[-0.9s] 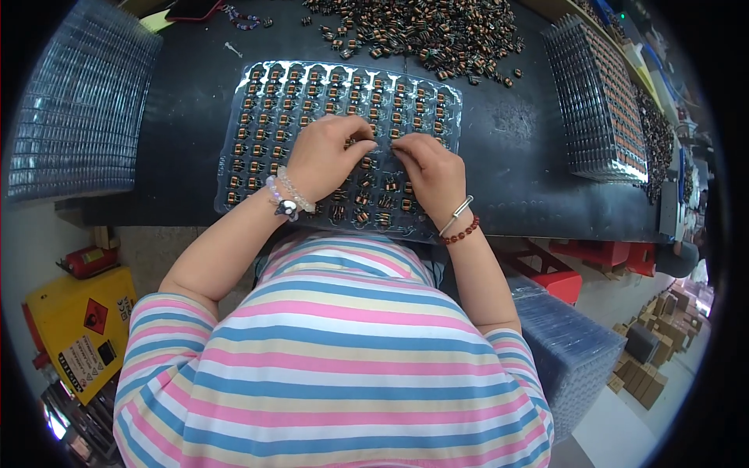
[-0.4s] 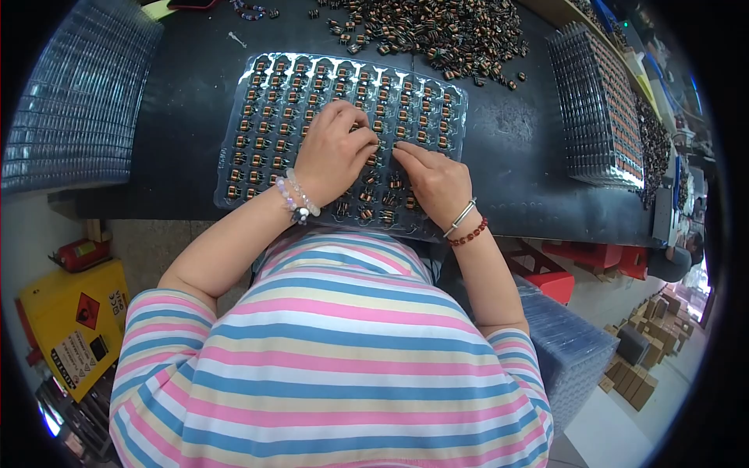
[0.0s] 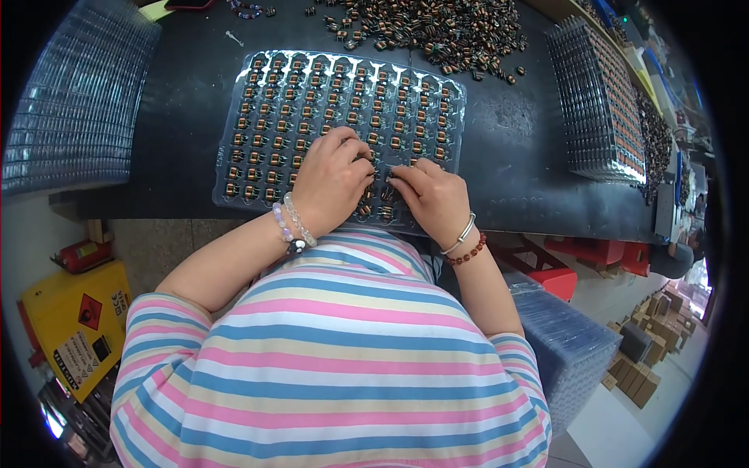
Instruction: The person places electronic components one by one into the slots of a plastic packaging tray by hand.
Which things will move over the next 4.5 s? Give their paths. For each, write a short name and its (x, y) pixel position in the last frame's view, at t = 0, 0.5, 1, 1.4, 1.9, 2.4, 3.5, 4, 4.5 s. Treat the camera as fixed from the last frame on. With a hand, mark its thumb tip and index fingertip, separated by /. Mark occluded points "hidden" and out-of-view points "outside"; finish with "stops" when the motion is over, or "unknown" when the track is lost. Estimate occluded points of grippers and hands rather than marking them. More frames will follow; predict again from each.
small copper coil component: hidden hidden (453, 172) (447, 190) (449, 164) (451, 138) (417, 157) (418, 153) hidden
left hand: (367, 180)/(366, 173) (373, 178)/(371, 171) (363, 190)/(365, 182) (363, 193)/(367, 189) (361, 210)/(361, 200) (356, 220)/(361, 213) (357, 208)/(356, 201) (363, 216)/(365, 201) (364, 219)/(368, 210)
right hand: (397, 179)/(399, 172) (399, 169)/(406, 164) (491, 137)/(467, 127) (469, 137)/(450, 125) (484, 130)/(463, 125) (469, 137)/(445, 128) (423, 157)/(423, 145) (404, 148)/(412, 144) (397, 191)/(395, 179)

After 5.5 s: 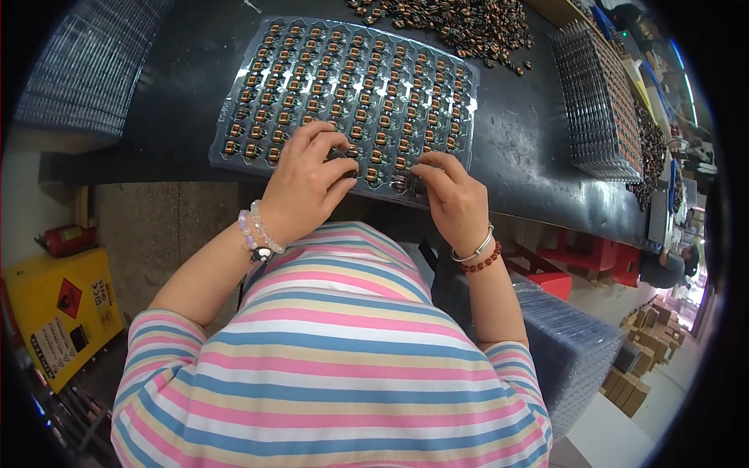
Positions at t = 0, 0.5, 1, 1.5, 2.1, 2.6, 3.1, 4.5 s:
small copper coil component: hidden hidden hidden hidden (511, 184) (490, 169) (472, 189) hidden
left hand: (345, 181)/(351, 167) (346, 171)/(353, 161) (348, 159)/(344, 151) (350, 164)/(354, 157) (348, 161)/(359, 152) (347, 159)/(359, 151) (346, 156)/(358, 148) (424, 34)/(430, 28)
right hand: (427, 181)/(415, 170) (405, 188)/(405, 177) (404, 187)/(400, 176) (416, 189)/(410, 178) (533, 176)/(525, 164) (490, 173)/(490, 148) (470, 192)/(469, 172) (462, 74)/(462, 66)

